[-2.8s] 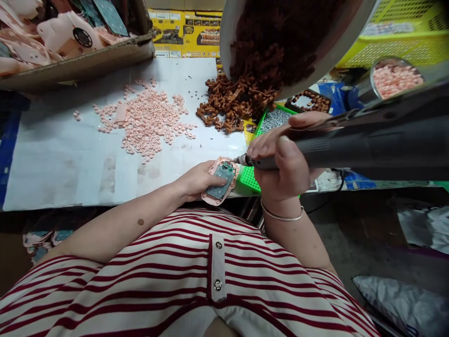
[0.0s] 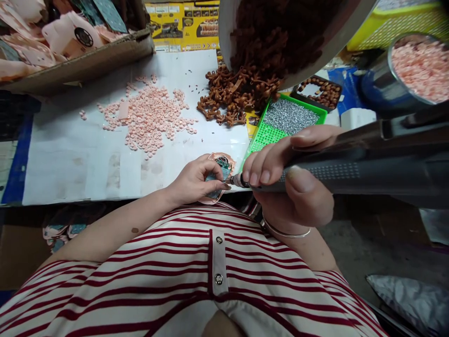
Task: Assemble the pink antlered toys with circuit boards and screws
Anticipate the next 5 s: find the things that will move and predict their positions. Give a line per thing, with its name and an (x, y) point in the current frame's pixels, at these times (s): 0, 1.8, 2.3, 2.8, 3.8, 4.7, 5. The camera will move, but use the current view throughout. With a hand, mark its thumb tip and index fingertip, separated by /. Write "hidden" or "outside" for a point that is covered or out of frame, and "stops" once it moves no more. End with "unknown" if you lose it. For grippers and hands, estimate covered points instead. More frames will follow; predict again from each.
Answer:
gray electric screwdriver: (358, 168) hidden (330, 146) (338, 142) hidden (346, 153) (346, 153)
pink toy shell with fitted circuit board: (217, 175) (214, 184) (214, 184) (214, 182) (167, 150) (171, 161) (172, 165)
left hand: (228, 186)/(221, 182) (228, 172)/(224, 165) (230, 174)/(226, 167) (226, 173)/(224, 166) (158, 134)/(173, 131) (174, 158)/(183, 145) (175, 164)/(187, 150)

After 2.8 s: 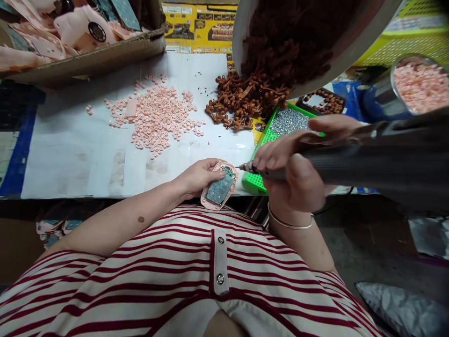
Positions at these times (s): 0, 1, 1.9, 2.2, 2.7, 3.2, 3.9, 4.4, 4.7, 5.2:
gray electric screwdriver: (358, 159) hidden (376, 202) stops
pink toy shell with fitted circuit board: (219, 185) (176, 152) (172, 162) (173, 166) (178, 170) (178, 170) (176, 171) (178, 174) stops
brown plastic antlers: hidden hidden (206, 158) (207, 161) (205, 144) (201, 146) (201, 147) (202, 150) stops
left hand: (232, 178)/(230, 170) (167, 134)/(182, 133) (183, 159)/(191, 147) (184, 166)/(195, 153) (190, 169)/(199, 158) (191, 169)/(196, 160) (189, 170)/(196, 163) (192, 174)/(199, 166) stops
right hand: (289, 162)/(310, 137) (296, 168)/(297, 152) (205, 160)/(207, 149) (202, 164)/(209, 159) (208, 150)/(217, 147) (203, 153)/(213, 150) (204, 155)/(213, 152) (201, 148)/(207, 140) (200, 148)/(207, 143) (199, 151)/(205, 144)

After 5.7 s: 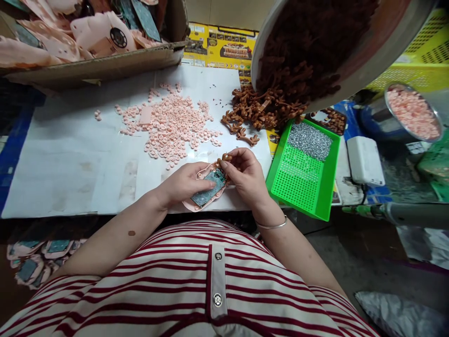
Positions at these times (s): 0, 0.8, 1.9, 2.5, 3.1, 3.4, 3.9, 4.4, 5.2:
pink toy shell with fitted circuit board: (207, 188) (67, 176) (27, 175) stops
brown plastic antlers: (224, 162) (84, 142) (48, 145) stops
pink toy shell: hidden hidden hidden (207, 172) (189, 181) (167, 176) (164, 178) (161, 219) (197, 205)
green and brown circuit board: hidden hidden outside (214, 141) (205, 121) (219, 137) (226, 143) (213, 254) (223, 238)
small round black speaker: hidden hidden hidden hidden hidden (218, 167) (233, 171) (242, 188) (217, 183)
left hand: (220, 188)/(218, 181) (85, 165)/(80, 151) unknown
right hand: (219, 163)/(228, 159) (216, 174)/(217, 170) (200, 169)/(202, 171) (232, 173)/(217, 162) (209, 203)/(192, 186) (203, 202)/(194, 173) (227, 180)/(218, 157) (235, 202)/(220, 173) (221, 187)/(211, 177)

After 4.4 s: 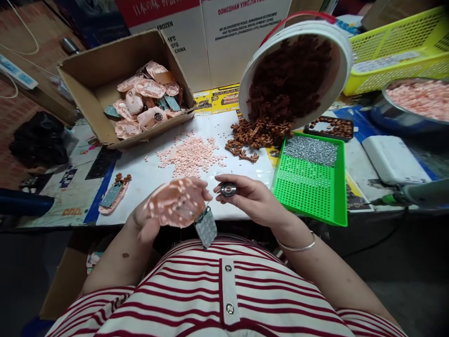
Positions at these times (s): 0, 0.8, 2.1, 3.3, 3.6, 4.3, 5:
pink toy shell: (176, 203) (200, 203) (205, 205) (199, 200) (209, 215) (212, 212) (214, 215)
green and brown circuit board: (206, 227) (219, 226) (221, 226) (224, 217) (225, 179) (230, 177) (226, 181)
small round black speaker: (228, 189) (213, 188) (210, 188) (200, 184) (213, 197) stops
left hand: (148, 233)/(195, 183) (178, 190)/(220, 188) (190, 186)/(230, 187) (206, 182)/(207, 184) (214, 189)/(222, 196) (221, 196)/(220, 195) (221, 205)/(222, 200)
right hand: (223, 198)/(214, 181) (217, 191)/(208, 184) (218, 193)/(211, 189) (234, 236)/(218, 206) (221, 183)/(229, 189) (227, 180)/(231, 182) (224, 186)/(226, 182)

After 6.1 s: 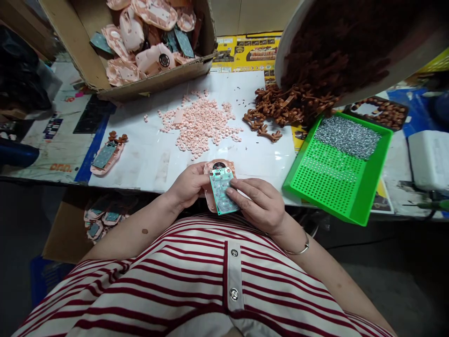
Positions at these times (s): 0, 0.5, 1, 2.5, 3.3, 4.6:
pink toy shell: (218, 184) (219, 184) (218, 184) (218, 184) (226, 174) (269, 173)
green and brown circuit board: (224, 192) (222, 193) (223, 191) (220, 186) (228, 177) (269, 173)
small round black speaker: (220, 168) (219, 168) (219, 168) (219, 168) (231, 160) (277, 158)
left hand: (225, 178)/(227, 172) (226, 178)/(226, 170) (227, 177)/(228, 169) (228, 177)/(229, 169) (241, 174)/(237, 159) (286, 176)/(279, 162)
right hand: (237, 200)/(223, 194) (234, 201)/(223, 197) (235, 198)/(223, 192) (211, 204)/(219, 165) (217, 193)/(228, 157) unknown

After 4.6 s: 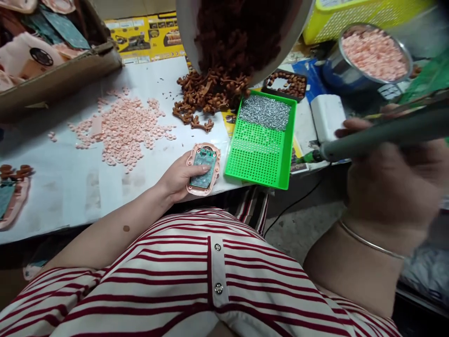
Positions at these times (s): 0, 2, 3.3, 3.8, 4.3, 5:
gray electric screwdriver: hidden (308, 116) hidden (373, 118) (362, 106) (313, 169)

